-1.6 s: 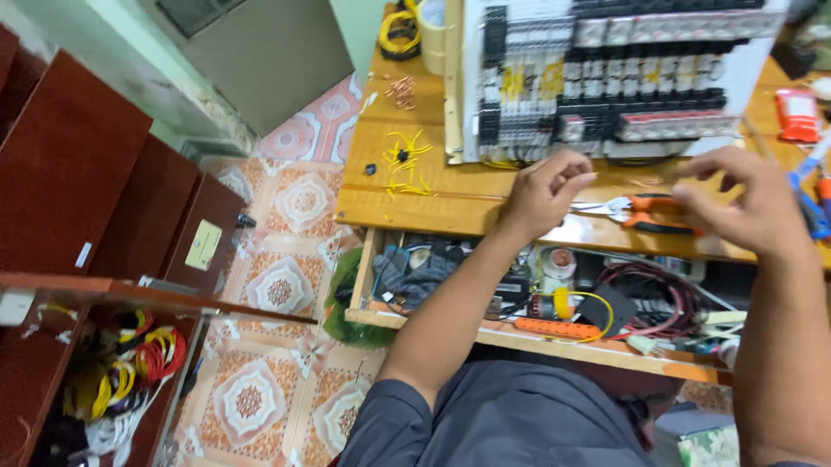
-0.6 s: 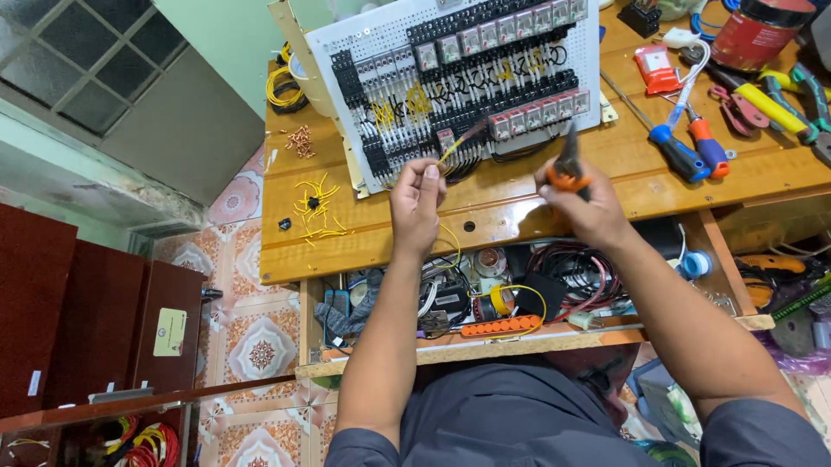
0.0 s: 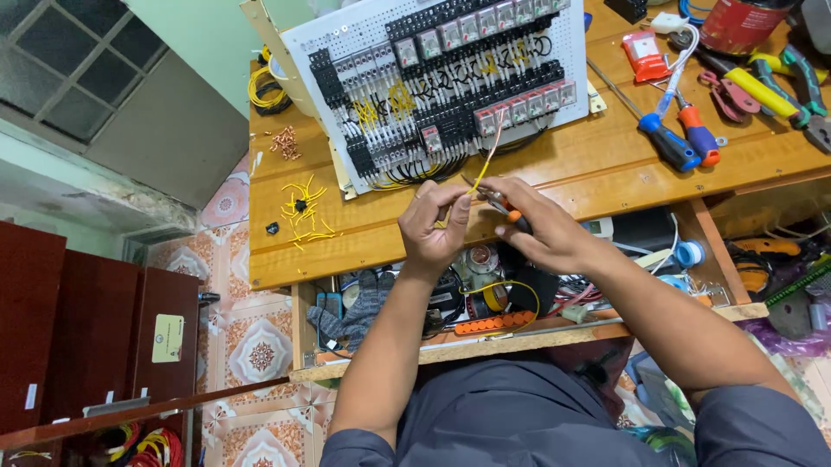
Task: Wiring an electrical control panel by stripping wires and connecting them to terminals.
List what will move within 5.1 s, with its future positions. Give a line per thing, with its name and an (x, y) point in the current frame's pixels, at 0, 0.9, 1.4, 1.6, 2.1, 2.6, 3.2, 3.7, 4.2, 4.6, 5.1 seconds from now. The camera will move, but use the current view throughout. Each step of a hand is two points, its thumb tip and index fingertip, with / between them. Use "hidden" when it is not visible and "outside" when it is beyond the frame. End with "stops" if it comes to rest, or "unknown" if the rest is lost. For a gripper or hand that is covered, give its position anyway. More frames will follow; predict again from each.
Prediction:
orange-handled snips: (504, 209) (503, 210) (508, 206) (500, 208) (492, 198) (517, 190) (533, 185) stops
long yellow wire: (473, 188) (479, 188) (475, 197) (469, 203) (457, 198) (438, 191) (459, 197) (464, 197) (456, 192) (457, 198) (454, 204)
left hand: (469, 195)/(470, 190) (476, 195)/(475, 196) (488, 210)/(482, 203) (499, 211)/(472, 216) (488, 197)/(452, 211) (454, 180)/(458, 180) (476, 191)/(480, 193) (476, 193)/(475, 192) (468, 185)/(467, 184) (477, 195)/(476, 194) (475, 194)/(473, 195)
right hand: (498, 228)/(480, 181) (500, 223)/(484, 188) (511, 219)/(496, 186) (491, 219)/(482, 194) (493, 225)/(485, 186) (513, 214)/(514, 174) (505, 196)/(499, 188) (481, 207)/(493, 222) (491, 219)/(501, 238) (507, 243)/(517, 265) (497, 237)/(491, 251)

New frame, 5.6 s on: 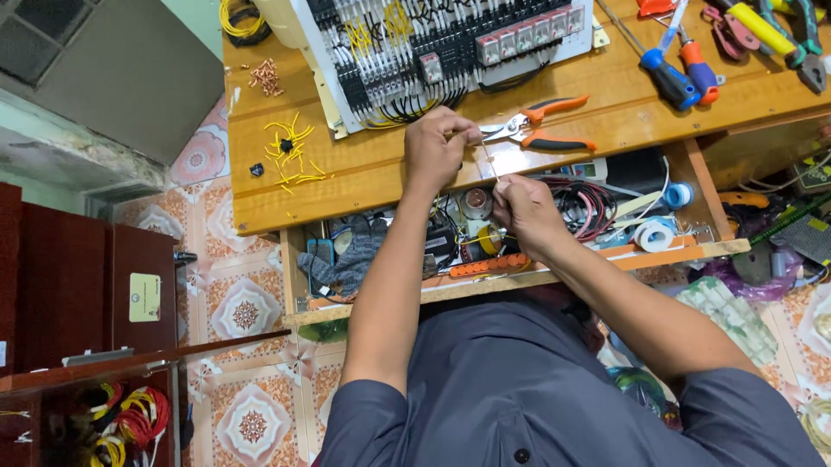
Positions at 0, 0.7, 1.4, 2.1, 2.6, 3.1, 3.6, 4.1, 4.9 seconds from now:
orange-handled snips: (532, 127) (532, 127) (532, 127) (532, 125) (524, 122) (495, 136) (503, 133) (495, 138) (498, 130)
long yellow wire: (461, 135) (449, 130) (459, 111) (444, 108) (425, 105) (431, 94) (451, 105) (469, 121) (472, 118)
left hand: (476, 132)/(475, 132) (471, 126)/(470, 130) (448, 116)/(461, 102) (431, 110)/(434, 93) (435, 122)/(432, 101) (424, 110)/(426, 105) (450, 120)/(450, 116) (471, 132)/(474, 128) (479, 128)/(484, 125)
right hand: (496, 186)/(501, 206) (523, 243)/(522, 260) (309, 158)/(311, 157) (532, 135)/(530, 90) (527, 135)/(521, 118) (485, 158)/(475, 144) (493, 148)/(477, 101) (482, 158)/(472, 122) (506, 148)/(492, 107)

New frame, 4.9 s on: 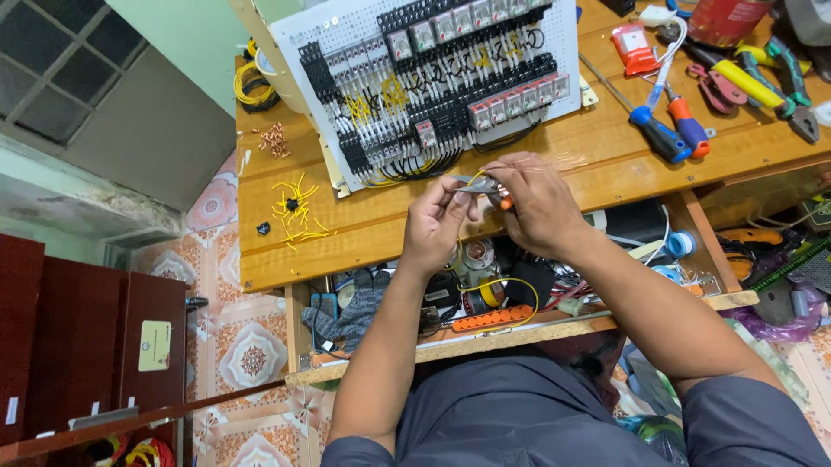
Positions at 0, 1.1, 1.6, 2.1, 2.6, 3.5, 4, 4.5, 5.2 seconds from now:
orange-handled snips: (493, 192) (487, 191) (507, 192) (519, 196) stops
long yellow wire: (467, 183) (447, 183) (434, 189) (450, 197) (445, 197) (445, 204) (453, 196) (445, 190) (445, 193)
left hand: (474, 192)/(479, 188) (473, 189)/(446, 191) (449, 177)/(452, 175) (469, 193)/(471, 191) (464, 197)/(460, 191) (459, 196)/(462, 191) (468, 189)/(465, 191) (462, 181)/(462, 185) (460, 179)/(460, 182)
right hand: (503, 205)/(487, 169) (481, 207)/(472, 172) (502, 217)/(499, 175) (504, 184)/(504, 163) (468, 208)/(478, 220) (458, 220)/(458, 249) (466, 220)/(475, 250) (471, 234)/(477, 266) (485, 259)/(499, 295)

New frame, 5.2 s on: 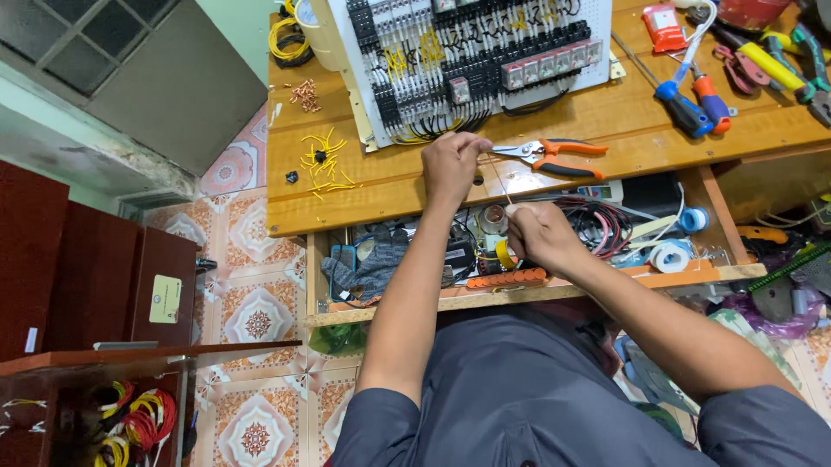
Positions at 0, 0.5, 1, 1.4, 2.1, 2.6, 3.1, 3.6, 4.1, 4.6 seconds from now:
long yellow wire: (474, 150) (474, 149) (477, 149) (469, 142) (456, 133) (450, 136) (459, 136) (481, 154) (461, 166) (475, 154)
left hand: (488, 141)/(487, 144) (491, 141)/(487, 143) (494, 141)/(489, 145) (484, 127)/(484, 131) (486, 126)/(480, 127) (473, 122)/(464, 131) (483, 124)/(476, 130) (497, 156)/(502, 150) (475, 130)/(477, 110) (495, 147)/(494, 140)
right hand: (509, 214)/(521, 247) (516, 194)/(506, 210) (503, 215)/(512, 238) (492, 262)/(487, 281) (322, 181)/(318, 164) (470, 154)/(472, 97) (497, 135)/(495, 132) (516, 109)/(516, 106) (491, 135)/(490, 132) (501, 119)/(500, 116)

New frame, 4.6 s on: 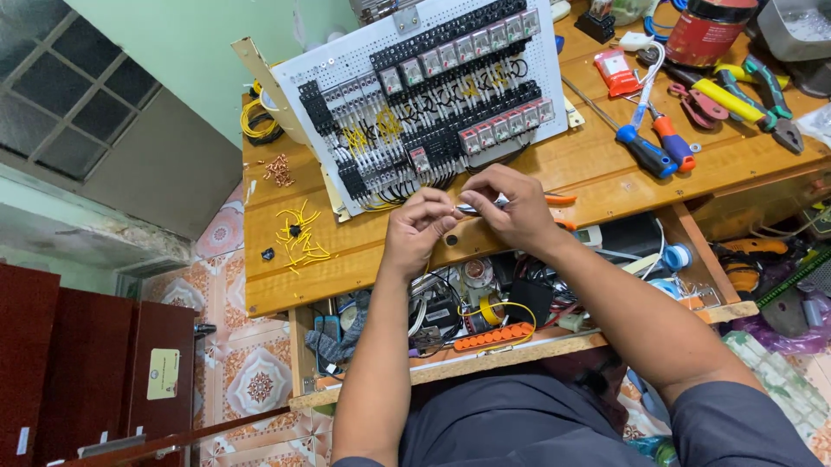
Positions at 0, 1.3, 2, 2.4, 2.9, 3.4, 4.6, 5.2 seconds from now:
long yellow wire: (441, 227) (436, 227) (437, 240) (435, 243) (433, 244) (434, 238) (434, 258) (437, 250)
left hand: (461, 218)/(460, 211) (450, 212)/(447, 201) (457, 213)/(454, 196) (454, 213)/(452, 204) (453, 206)/(453, 198) (449, 206)/(445, 191) (464, 241)/(468, 234) (458, 215)/(460, 209)
right hand: (462, 192)/(462, 189) (469, 181)/(469, 179) (470, 183)/(469, 181) (467, 185)/(466, 183) (469, 186)/(468, 185) (462, 203)/(462, 199) (460, 230)/(464, 230) (459, 205)/(462, 206)

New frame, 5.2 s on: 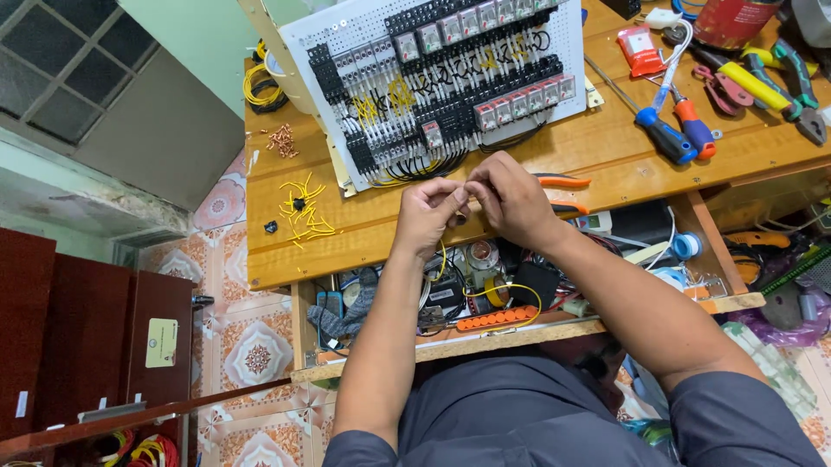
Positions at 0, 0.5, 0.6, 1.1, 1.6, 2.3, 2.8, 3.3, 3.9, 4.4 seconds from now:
long yellow wire: (444, 227) (442, 224) (444, 224) (440, 199) (439, 195) (437, 231) (447, 208) (437, 203) (437, 207) (457, 198)
left hand: (467, 192)/(469, 187) (465, 190)/(470, 191) (467, 191)/(472, 192) (464, 190)/(465, 184) (462, 187)/(464, 181) (462, 201)/(467, 196) (471, 215)/(476, 207) (457, 191)/(461, 188) (458, 194)/(464, 188) (460, 183)/(463, 181)
right hand: (470, 181)/(472, 182) (474, 182)/(478, 184) (474, 183)/(479, 184) (469, 178)/(471, 178) (480, 171)/(468, 168) (471, 190)/(468, 186) (476, 200)/(482, 198) (469, 188)/(463, 179) (465, 190)/(461, 185) (469, 182)/(471, 185)

